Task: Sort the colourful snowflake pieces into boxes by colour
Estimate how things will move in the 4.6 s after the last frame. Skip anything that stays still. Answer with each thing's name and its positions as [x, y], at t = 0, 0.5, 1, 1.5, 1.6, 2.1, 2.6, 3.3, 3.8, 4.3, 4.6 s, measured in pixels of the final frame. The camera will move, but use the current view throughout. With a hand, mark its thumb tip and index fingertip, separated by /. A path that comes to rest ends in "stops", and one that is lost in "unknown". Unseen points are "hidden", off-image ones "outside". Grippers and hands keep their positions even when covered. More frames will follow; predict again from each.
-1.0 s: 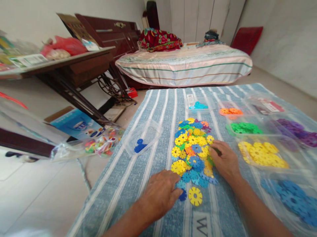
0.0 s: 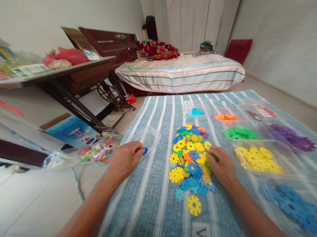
blue snowflake piece: [185, 185] [185, 185] [185, 185] [185, 185] [185, 185] [185, 185] [185, 185] [189, 186] [191, 191] [190, 185] [190, 167]
left hand: [143, 150]/[143, 154] [143, 152]/[143, 156] [177, 194]/[177, 195] [181, 192]/[181, 191] [178, 187]/[178, 188] [170, 151]/[170, 155] [170, 151]/[172, 153] [170, 152]/[172, 154] [170, 152]/[172, 154] [168, 151]/[170, 153] [168, 150]/[169, 153]
right hand: [209, 155]/[207, 153] [209, 154]/[207, 153] [209, 154]/[207, 152] [204, 162]/[203, 160] [198, 172]/[197, 171] [192, 186]/[192, 182] [189, 187]/[189, 191] [187, 194]/[188, 188] [189, 196]/[193, 198] [195, 193]/[192, 196] [195, 163]/[192, 166]

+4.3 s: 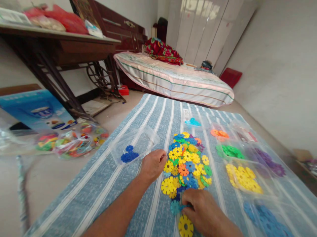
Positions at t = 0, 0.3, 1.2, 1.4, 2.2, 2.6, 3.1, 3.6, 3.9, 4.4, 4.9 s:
blue snowflake piece: [184, 198] [189, 178] hidden hidden hidden hidden hidden hidden hidden hidden hidden
large yellow snowflake piece: [186, 226] [186, 226] [186, 226] [186, 226] [186, 226] [186, 226] [185, 223] [244, 172] hidden hidden hidden
yellow snowflake piece: hidden hidden hidden hidden hidden [203, 190] [203, 190] [203, 190] [203, 190] [202, 185] [256, 178]
right hand: [189, 207]/[187, 210] [194, 174]/[191, 178] [181, 197]/[184, 203] [178, 209]/[180, 207] [203, 121]/[205, 120] [196, 171]/[196, 175] [186, 229]/[187, 222] [246, 177]/[243, 177] [220, 187]/[218, 189] [205, 191]/[203, 196] [248, 173]/[247, 172]

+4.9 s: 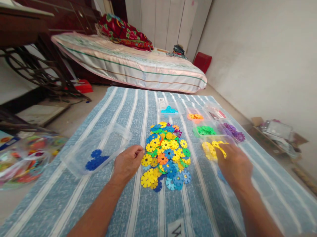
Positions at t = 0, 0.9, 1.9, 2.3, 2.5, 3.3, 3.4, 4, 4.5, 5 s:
right hand: [216, 149]/[216, 149] [190, 182]/[189, 178] [203, 180]/[199, 178] [185, 186]/[180, 183] [186, 186]/[181, 182] [214, 179]/[212, 177] [194, 188]/[192, 189] [174, 189]/[172, 192] [170, 189]/[170, 191] [176, 184]/[173, 186]

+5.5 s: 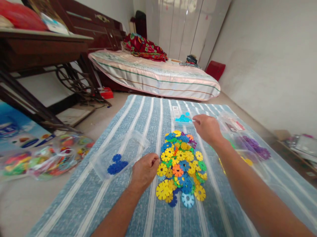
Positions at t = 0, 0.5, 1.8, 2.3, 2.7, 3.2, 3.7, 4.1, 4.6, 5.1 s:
yellow snowflake piece: [200, 193] [200, 193] [200, 193] [200, 193] [201, 190] [208, 186] [238, 165] hidden hidden hidden
right hand: [195, 122]/[192, 122] [191, 205]/[192, 208] [195, 116]/[195, 118] [202, 177]/[204, 184] [201, 193]/[202, 192] [213, 184]/[209, 187] [235, 164]/[231, 161] [163, 199]/[163, 189] [165, 193]/[163, 192] [242, 162]/[241, 166]

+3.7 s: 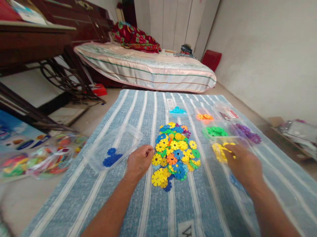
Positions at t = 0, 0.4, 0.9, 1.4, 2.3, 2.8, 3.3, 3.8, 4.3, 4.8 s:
large yellow snowflake piece: hidden hidden hidden [161, 181] [161, 181] [161, 181] [161, 181] [160, 181] [239, 160] hidden
right hand: [225, 151]/[222, 148] [157, 187]/[157, 178] [158, 181]/[156, 181] [230, 148]/[230, 152] [170, 177]/[164, 176] [229, 151]/[228, 150] [160, 191]/[160, 181] [164, 186]/[160, 184] [228, 153]/[228, 153] [162, 187]/[161, 182]

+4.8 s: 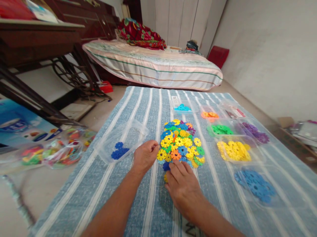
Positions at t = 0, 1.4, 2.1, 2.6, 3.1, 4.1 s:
blue snowflake piece: hidden [180, 160] [256, 166] hidden hidden hidden
right hand: [167, 180]/[166, 175] [183, 166]/[178, 165] [262, 173]/[258, 168] [189, 171]/[186, 168] [183, 172]/[182, 168] [226, 177]/[223, 173]

